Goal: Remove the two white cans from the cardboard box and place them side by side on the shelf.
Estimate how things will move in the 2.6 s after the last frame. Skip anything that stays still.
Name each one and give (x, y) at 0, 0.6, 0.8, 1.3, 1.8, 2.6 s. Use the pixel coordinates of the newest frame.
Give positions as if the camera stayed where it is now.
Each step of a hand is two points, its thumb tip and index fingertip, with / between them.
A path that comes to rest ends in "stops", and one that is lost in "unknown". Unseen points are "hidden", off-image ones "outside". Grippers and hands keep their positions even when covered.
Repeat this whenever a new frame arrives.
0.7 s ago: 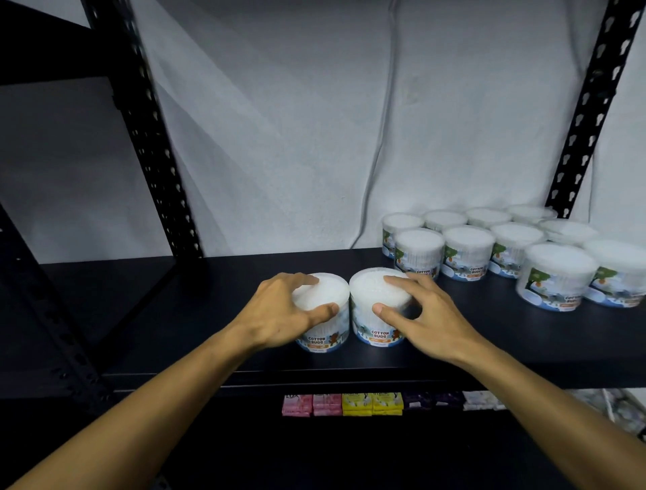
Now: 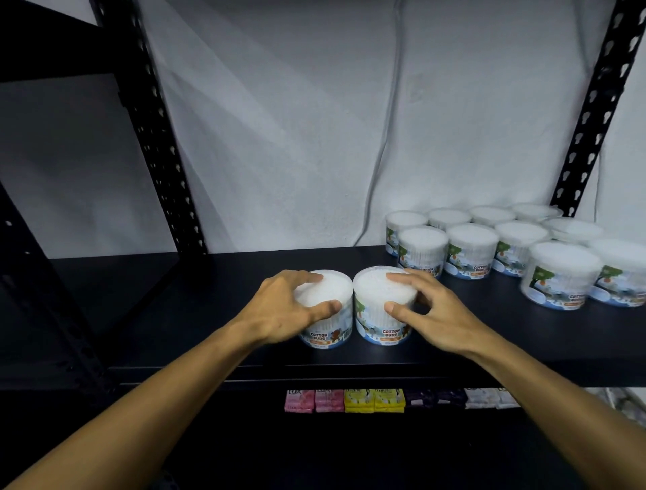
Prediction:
white cotton bud can: (326, 309) (332, 309) (355, 306) (439, 291) (453, 282) (454, 280)
white cotton bud can: (383, 305) (388, 304) (411, 301) (492, 289) (502, 279) (503, 277)
left hand: (339, 302)/(320, 275) (328, 315)/(338, 281) (355, 312)/(361, 278) (442, 294)/(442, 264) (457, 283)/(455, 255) (462, 283)/(454, 248)
right hand: (385, 306)/(384, 276) (397, 312)/(385, 281) (421, 309)/(407, 279) (507, 296)/(490, 269) (520, 283)/(501, 255) (516, 285)/(506, 248)

